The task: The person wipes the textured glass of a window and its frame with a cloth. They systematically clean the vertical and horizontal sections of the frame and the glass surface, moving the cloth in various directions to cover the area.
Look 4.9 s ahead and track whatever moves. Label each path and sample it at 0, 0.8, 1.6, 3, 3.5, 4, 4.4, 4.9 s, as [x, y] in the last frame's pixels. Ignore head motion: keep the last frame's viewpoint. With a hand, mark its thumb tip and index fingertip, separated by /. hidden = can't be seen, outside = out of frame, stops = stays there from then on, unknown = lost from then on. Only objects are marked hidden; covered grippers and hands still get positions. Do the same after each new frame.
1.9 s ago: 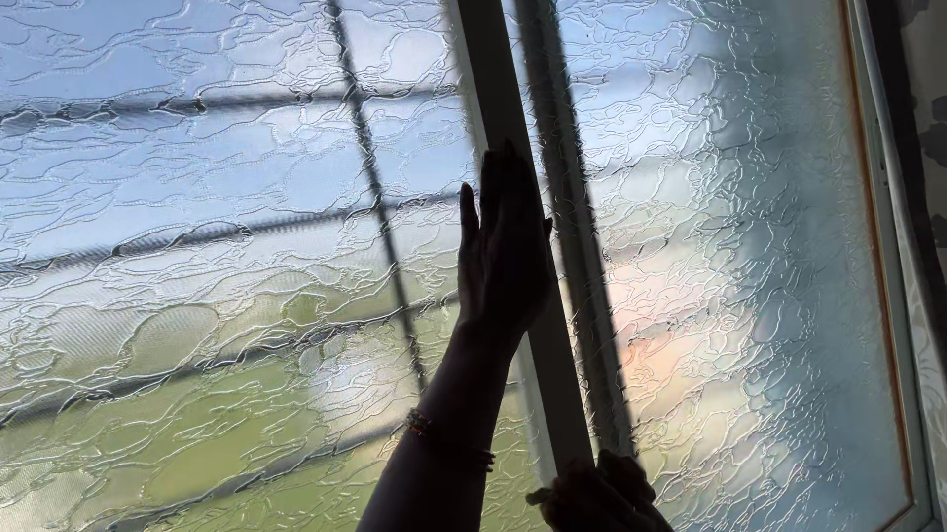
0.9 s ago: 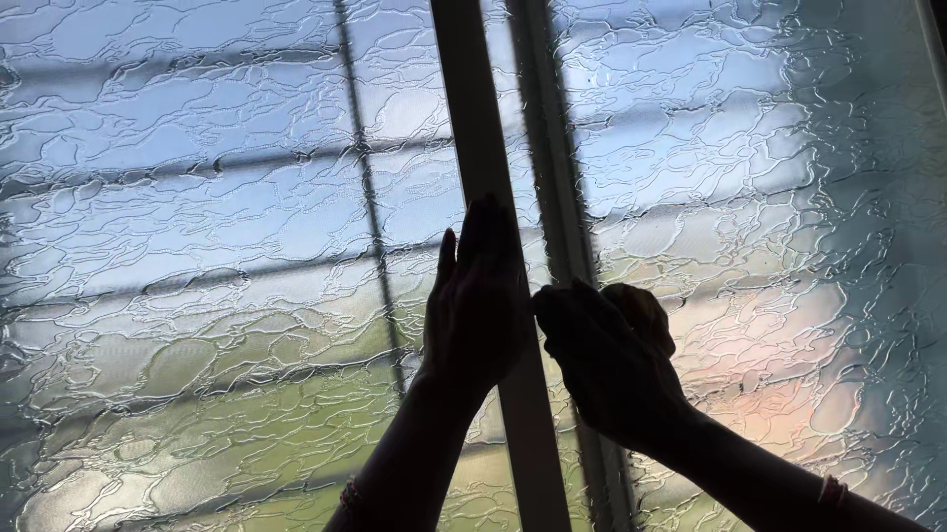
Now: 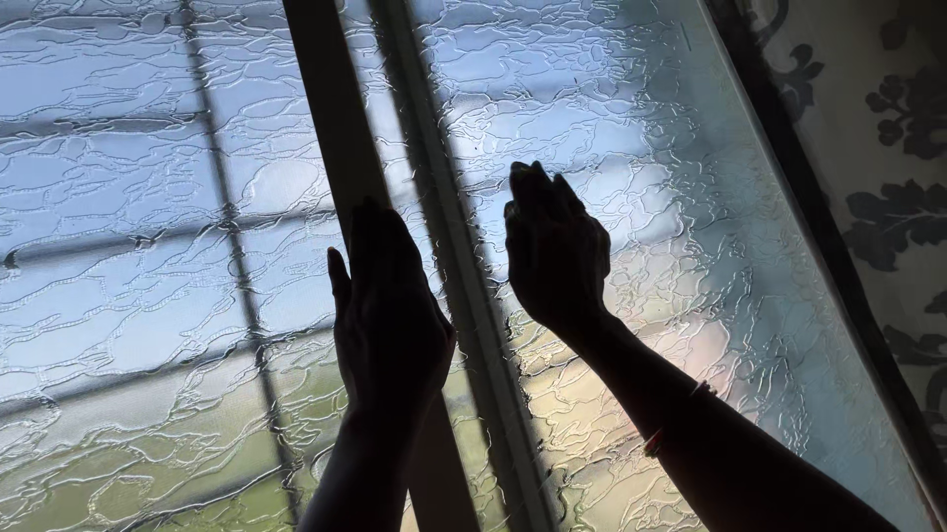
crumpled beige cloth: [547, 207] [585, 192] [727, 171] [822, 26] [790, 80] [761, 129] [740, 164] [530, 216]
grey floral curtain: [866, 177] [866, 177] [866, 177] outside outside outside outside outside
left hand: [409, 289]/[392, 213] [470, 252]/[441, 189] [486, 265]/[405, 226] [647, 281]/[596, 233] [677, 287]/[613, 242] [673, 290]/[609, 247] [516, 348]/[442, 297] [509, 297]/[434, 249]
right hand: [518, 212]/[520, 176] [569, 216]/[561, 179] [707, 167]/[716, 130] [777, 73]/outside [778, 158]/[781, 102] unknown

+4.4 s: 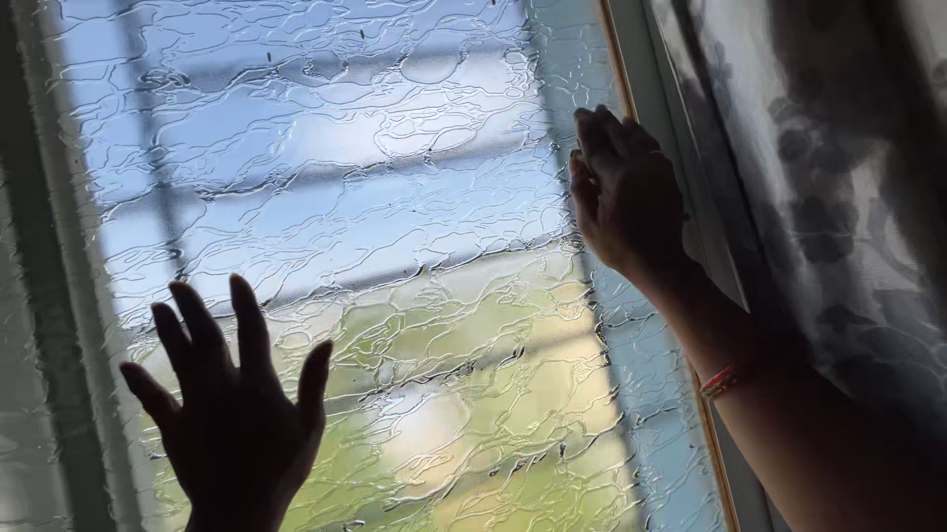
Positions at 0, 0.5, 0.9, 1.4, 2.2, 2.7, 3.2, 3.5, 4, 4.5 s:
crumpled beige cloth: [610, 148] [357, 187] [616, 135] [696, 281] [716, 453] [665, 346] outside [630, 294] [644, 442] [591, 360]
left hand: [328, 349]/[233, 283] [322, 287]/[220, 220] [406, 295]/[343, 224] [409, 300]/[348, 231] [611, 449]/[604, 348] [626, 464]/[588, 397] [616, 481]/[579, 417] [618, 479]/[584, 416] [528, 415]/[484, 352] [535, 470]/[481, 405]
right hand: [571, 163]/[575, 120] [356, 235]/[333, 188] [592, 158]/[578, 122] [688, 315]/[679, 266] [691, 474]/[678, 421] [653, 385]/[638, 344] outside [604, 341]/[599, 293] [622, 490]/[607, 435] [569, 401]/[557, 342]

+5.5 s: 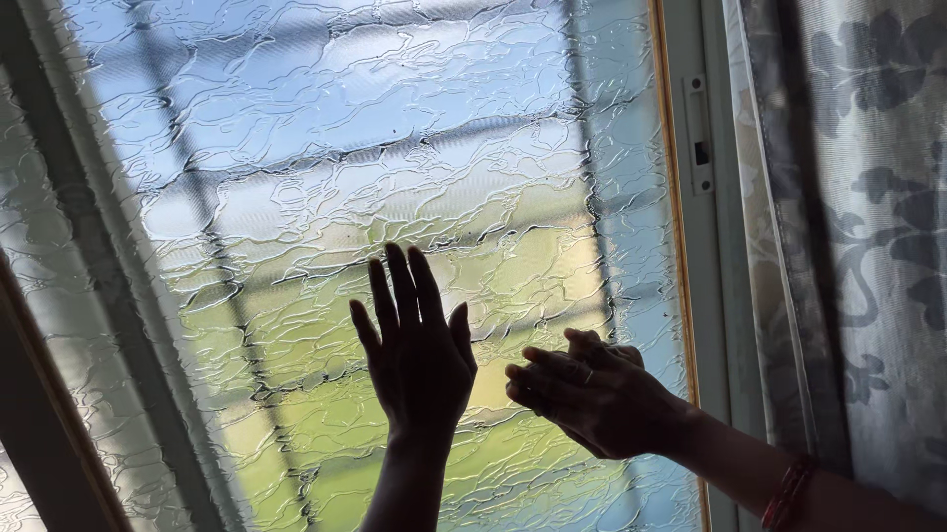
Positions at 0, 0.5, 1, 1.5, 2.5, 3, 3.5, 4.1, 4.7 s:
crumpled beige cloth: [589, 361] [499, 156] [493, 422] [416, 158] [429, 322] [267, 296] [363, 428] [153, 237] outside
left hand: [461, 303]/[409, 248] [488, 442]/[447, 389] [294, 288]/[204, 234] [384, 418]/[326, 373] [318, 405]/[249, 351] [247, 478]/[141, 433] [187, 409]/[61, 352] outside outside/[207, 499]
right hand: [538, 408]/[508, 380] [434, 189]/[419, 130] [441, 484]/[400, 455] [352, 198]/[320, 146] [380, 375]/[337, 344] [173, 356]/[110, 321] [310, 499]/[241, 498] outside outside

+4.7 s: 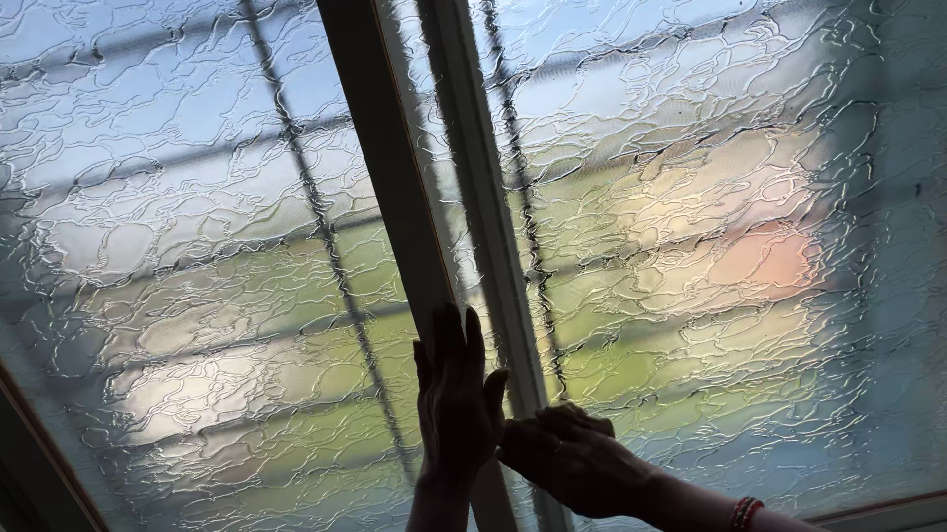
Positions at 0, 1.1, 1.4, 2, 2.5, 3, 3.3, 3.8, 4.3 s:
crumpled beige cloth: [570, 429] [691, 364] [694, 226] [766, 309] [808, 278] [852, 170] [867, 307] [932, 209] [936, 218]
left hand: [505, 366]/[469, 313] [603, 346]/[573, 297] [595, 345]/[566, 297] [641, 314]/[590, 269] [719, 263]/[689, 203] [707, 266]/[677, 211] [813, 253]/[787, 193] [825, 254]/[816, 198] [803, 252]/[790, 197]
right hand: [521, 459]/[502, 439] [643, 390]/[615, 361] [672, 251]/[647, 214] [730, 336]/[730, 293] [766, 300]/[758, 263] [812, 189]/[815, 144] [835, 323]/[838, 286] [890, 230]/[900, 182] [895, 238]/[910, 192]

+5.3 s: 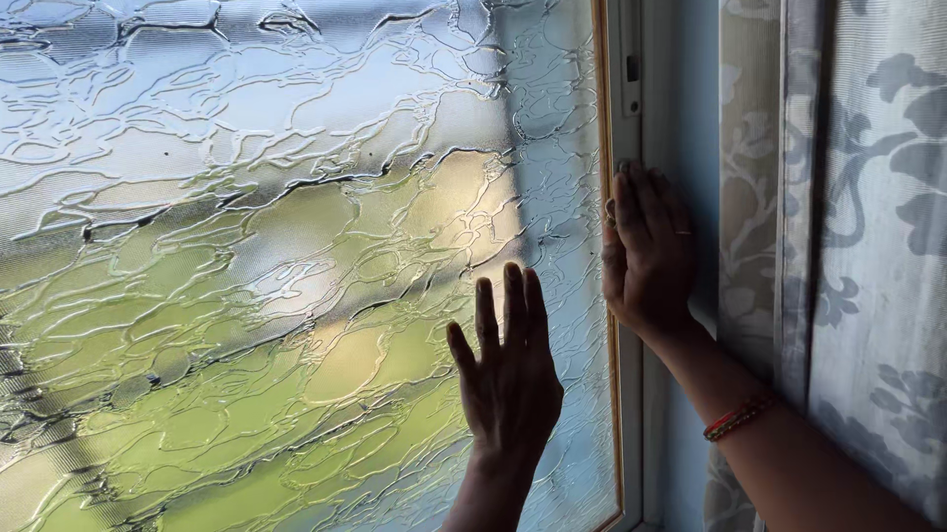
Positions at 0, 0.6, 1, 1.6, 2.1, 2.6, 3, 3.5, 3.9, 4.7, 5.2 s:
crumpled beige cloth: [624, 207] [618, 376] [611, 468] [562, 283] [570, 435] [575, 487] [538, 316] [527, 453] [534, 522] [432, 464] outside
left hand: [518, 347]/[519, 273] [559, 411]/[573, 352] [544, 453]/[565, 393] [493, 405]/[467, 357] [496, 474]/[480, 430] [497, 474]/[486, 426] [432, 478]/[391, 434] [433, 482]/[391, 442] [434, 488]/[395, 447] outside outside
right hand: [608, 225]/[621, 173] [601, 401]/[611, 352] [615, 499]/[601, 453] [566, 304]/[555, 261] [560, 443]/[564, 401] [582, 492]/[577, 455] [523, 321]/[531, 278] [469, 513]/[472, 452] outside outside/[347, 484] outside

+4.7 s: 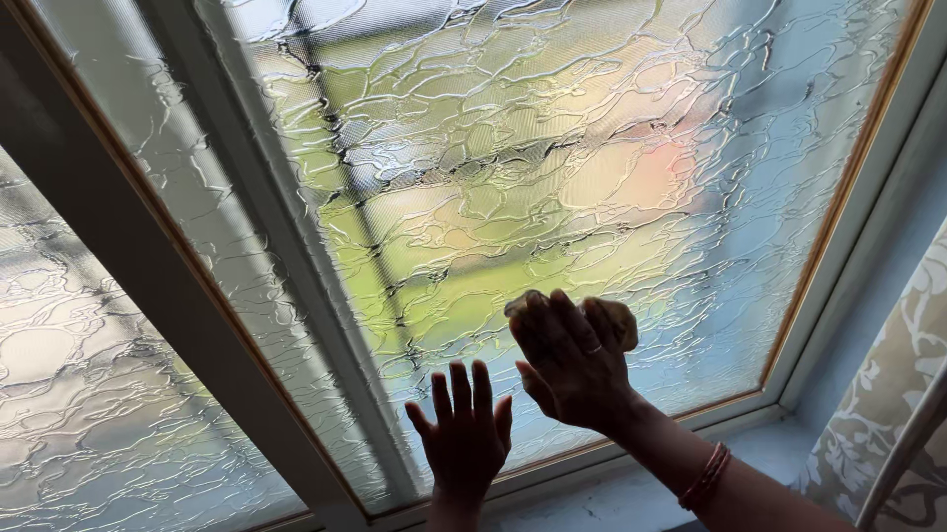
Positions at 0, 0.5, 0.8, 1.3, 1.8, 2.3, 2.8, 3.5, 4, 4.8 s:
crumpled beige cloth: [584, 319] [594, 437] [570, 307] [507, 239] [540, 444] [489, 115] [495, 340] [495, 153] [466, 369] [257, 155]
left hand: [508, 399]/[471, 361] [528, 476]/[503, 432] [457, 373]/[403, 329] [384, 337]/[342, 283] [407, 390]/[373, 344] [406, 395]/[367, 349] [362, 380]/[310, 336] [365, 393]/[324, 345] [351, 402]/[324, 354] [278, 381]/[202, 333]
right hand: [520, 362]/[516, 313] [559, 475]/[526, 446] [541, 346]/[489, 327] [398, 306]/[407, 207] [493, 492]/[457, 474] [395, 186]/[361, 127] [429, 376]/[404, 345] [456, 186]/[405, 149] [400, 428]/[386, 375] [265, 243]/[191, 169]

